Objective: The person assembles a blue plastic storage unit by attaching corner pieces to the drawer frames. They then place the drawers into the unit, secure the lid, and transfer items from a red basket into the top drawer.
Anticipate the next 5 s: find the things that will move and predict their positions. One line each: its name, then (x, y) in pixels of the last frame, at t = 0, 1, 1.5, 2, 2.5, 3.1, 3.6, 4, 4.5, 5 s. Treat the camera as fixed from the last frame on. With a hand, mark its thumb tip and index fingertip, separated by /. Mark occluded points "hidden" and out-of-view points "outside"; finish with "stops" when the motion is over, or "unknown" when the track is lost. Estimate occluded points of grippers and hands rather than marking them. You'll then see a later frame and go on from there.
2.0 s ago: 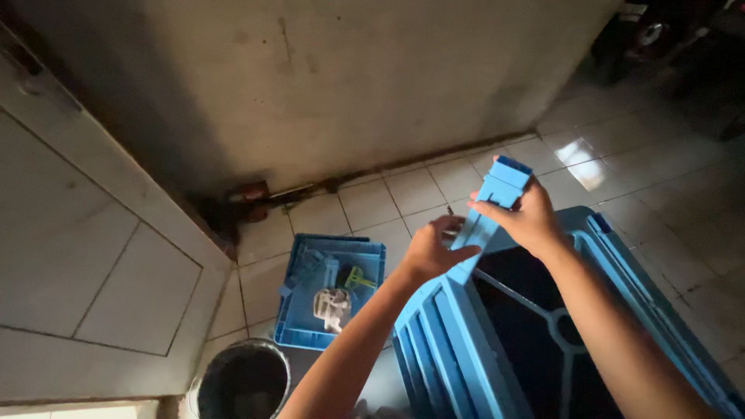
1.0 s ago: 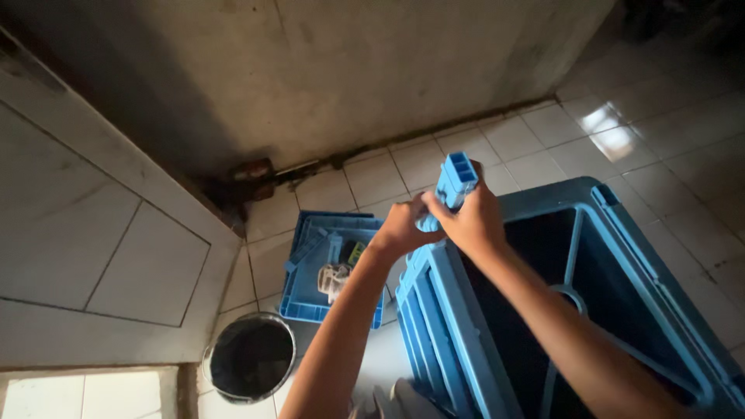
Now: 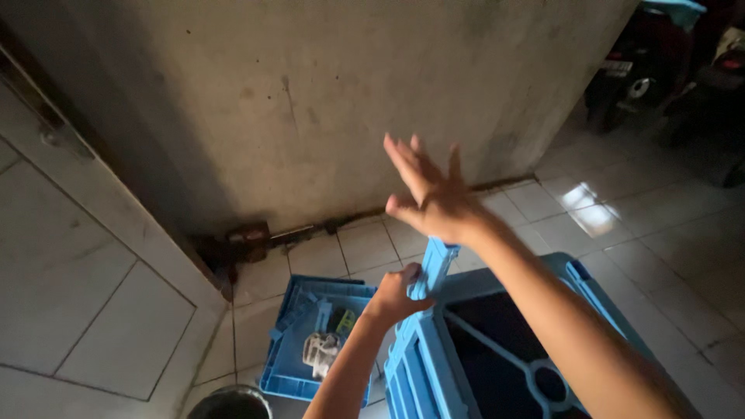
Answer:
blue plastic corner post: (434, 265) (434, 281) (416, 295) (427, 243) stops
blue plastic corner post: (322, 317) (322, 317) (322, 317) (322, 317) (322, 317) (322, 317) (321, 316) (301, 306) (284, 290) (388, 401)
left hand: (430, 304)/(423, 270) (432, 307)/(425, 269) (427, 317)/(425, 278) (306, 320)/(305, 312) (306, 351)/(309, 348) (304, 340)/(309, 338) (297, 338)/(301, 335) (305, 330)/(290, 318) (307, 300)/(287, 279) outside/(391, 353)
right hand: (388, 201)/(397, 138) (383, 247)/(386, 185) (367, 272)/(366, 201) (324, 302)/(326, 297) (339, 352)/(341, 348) (333, 332)/(349, 314) (321, 330)/(336, 318) (312, 325)/(315, 312) (311, 328)/(307, 283) (414, 418)/(396, 355)

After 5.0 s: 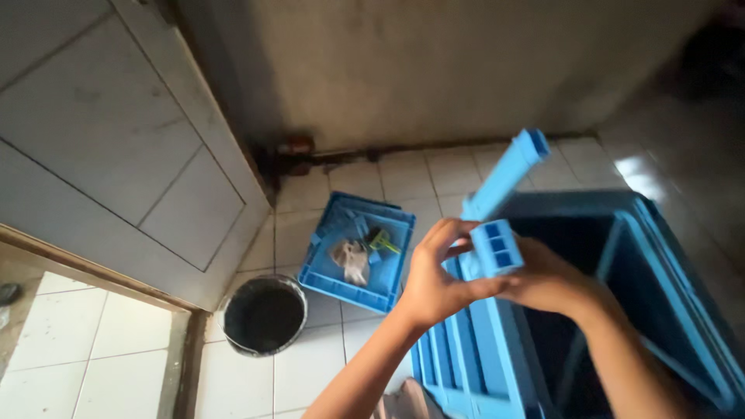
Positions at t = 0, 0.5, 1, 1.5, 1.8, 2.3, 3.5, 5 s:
blue plastic corner post: (489, 251) (626, 363) (625, 368) (624, 369) (594, 337) outside (607, 394) hidden
left hand: (508, 280)/(490, 225) (634, 415)/(630, 343) (632, 412)/(631, 351) outside/(632, 361) (615, 389)/(597, 336) (622, 411)/(602, 348) (605, 389)/(596, 333) (338, 264)/(344, 260)
right hand: (480, 288)/(471, 243) (569, 384)/(580, 343) (565, 390)/(566, 369) (565, 389)/(555, 364) (557, 369)/(542, 337) (580, 386)/(566, 261) (582, 394)/(539, 268) (408, 280)/(407, 281)

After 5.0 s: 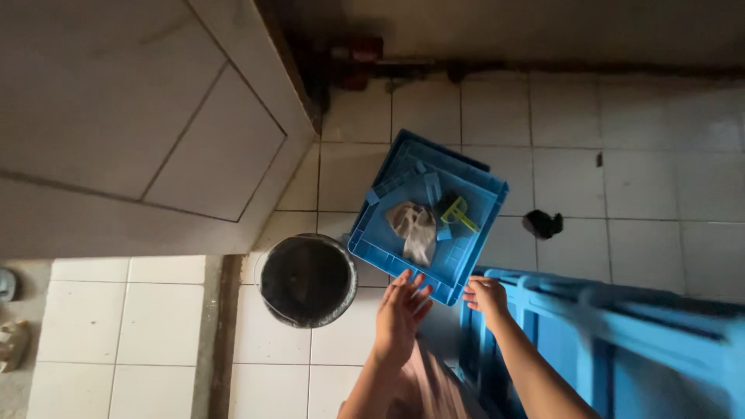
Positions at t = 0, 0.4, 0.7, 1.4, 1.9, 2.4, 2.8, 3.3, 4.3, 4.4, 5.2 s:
blue plastic corner post: (435, 200) (435, 200) (435, 200) (445, 206) outside hidden hidden outside outside outside outside
left hand: (402, 282)/(408, 272) (402, 241)/(409, 240) (404, 219)/(410, 218) (441, 208)/(433, 197) outside unknown
right hand: (473, 280)/(469, 277) (443, 252)/(447, 240) (437, 239)/(445, 226) (448, 264)/(458, 240) outside/(744, 398) unknown

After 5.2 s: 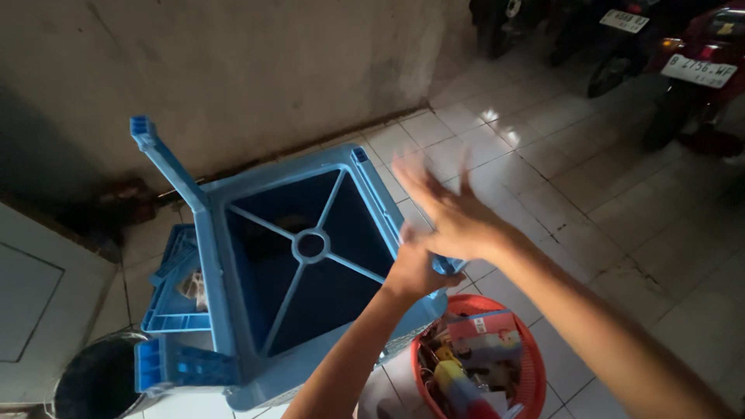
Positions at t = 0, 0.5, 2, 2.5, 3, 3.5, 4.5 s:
blue plastic corner post: (448, 265) (452, 260) (482, 232) stops
blue plastic corner post: (170, 261) (170, 261) (170, 261) (170, 261) (170, 261) (170, 261) (149, 248)
left hand: (459, 282)/(449, 250) (456, 282)/(455, 235) (48, 344)/(50, 284) outside outside/(13, 309) (84, 283)/(101, 279) (101, 275)/(115, 274)
right hand: (399, 246)/(393, 154) (404, 221)/(394, 135) (116, 343)/(89, 234) outside (162, 262)/(175, 252) (177, 277)/(182, 271) (155, 253)/(143, 240)

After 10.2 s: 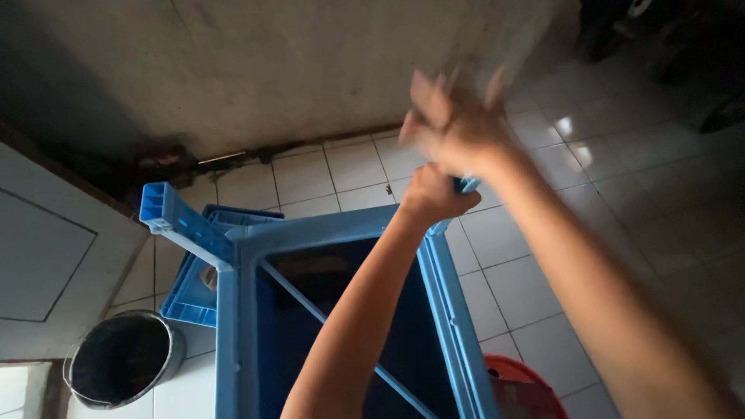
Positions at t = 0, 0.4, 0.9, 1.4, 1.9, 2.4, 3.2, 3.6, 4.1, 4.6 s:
blue plastic corner post: (462, 190) (466, 182) (467, 182) (458, 193) (464, 193) (464, 185) (439, 186) (460, 197) stops
left hand: (471, 198)/(457, 180) (473, 203)/(457, 187) (470, 207)/(456, 180) (470, 207)/(459, 186) (472, 211)/(456, 192) (470, 207)/(461, 185) (459, 196)/(450, 172) (391, 179)/(366, 135) (190, 242)/(204, 208) (148, 320)/(186, 273)
right hand: (402, 121)/(418, 69) (408, 114)/(423, 47) (430, 66)/outside (431, 115)/(438, 55) (411, 147)/(419, 89) (407, 133)/(424, 46) (393, 160)/(403, 91) (405, 129)/(412, 57) (244, 190)/(210, 133) (303, 194)/(312, 168)

